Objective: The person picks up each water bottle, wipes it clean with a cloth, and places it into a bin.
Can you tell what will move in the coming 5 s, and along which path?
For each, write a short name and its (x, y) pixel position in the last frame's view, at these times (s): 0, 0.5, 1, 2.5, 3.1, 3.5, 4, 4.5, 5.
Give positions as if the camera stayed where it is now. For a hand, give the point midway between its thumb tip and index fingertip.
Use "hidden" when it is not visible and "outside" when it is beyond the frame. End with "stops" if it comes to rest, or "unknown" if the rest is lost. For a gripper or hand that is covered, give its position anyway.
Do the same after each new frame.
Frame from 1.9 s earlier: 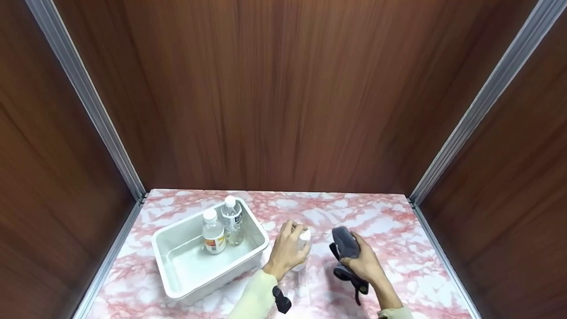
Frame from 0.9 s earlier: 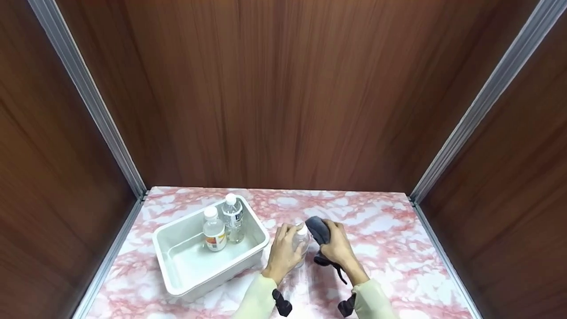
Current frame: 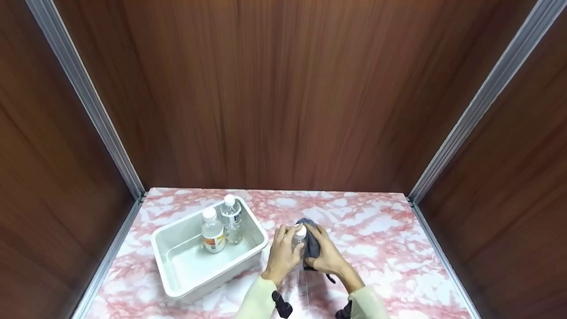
dark gray cloth: (311, 243) (310, 245) (309, 246) (308, 252) (307, 257) (307, 259) (307, 262) (308, 265) (314, 251)
right hand: (312, 238) (312, 241) (312, 243) (312, 249) (311, 252) (311, 253) (312, 258) (312, 261) (317, 249)

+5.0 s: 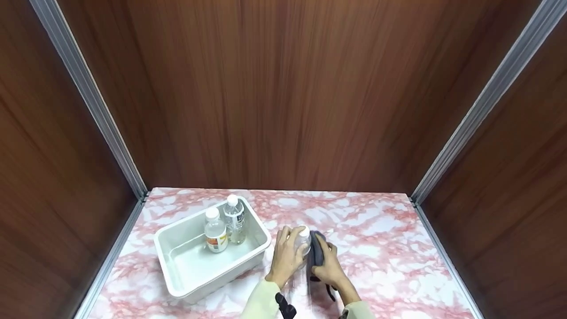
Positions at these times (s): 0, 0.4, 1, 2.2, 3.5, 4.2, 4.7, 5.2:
dark gray cloth: (316, 251) (317, 243) (317, 243) (313, 246) (312, 250) (312, 255) (311, 258) (311, 261)

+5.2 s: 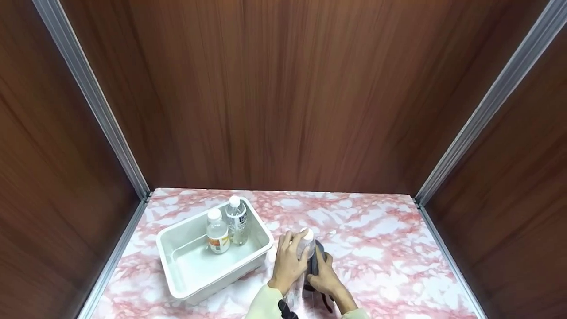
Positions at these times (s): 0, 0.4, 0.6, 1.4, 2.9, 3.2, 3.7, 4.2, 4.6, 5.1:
dark gray cloth: (314, 263) (313, 265) (313, 266) (317, 266) (322, 244) (320, 245) (317, 248) stops
right hand: (317, 258) (317, 260) (316, 261) (320, 260) (326, 241) (324, 242) (319, 244) (319, 245) stops

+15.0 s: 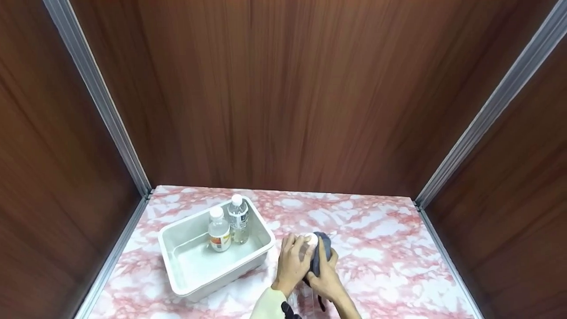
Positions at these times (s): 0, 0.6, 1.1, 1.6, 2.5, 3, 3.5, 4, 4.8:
dark gray cloth: (317, 256) (316, 256) (317, 256) (316, 257) (316, 263) (316, 266) (315, 267) (315, 270) (316, 273)
right hand: (319, 253) (318, 253) (318, 253) (319, 254) (320, 258) (319, 260) (320, 261) (320, 264) (321, 269)

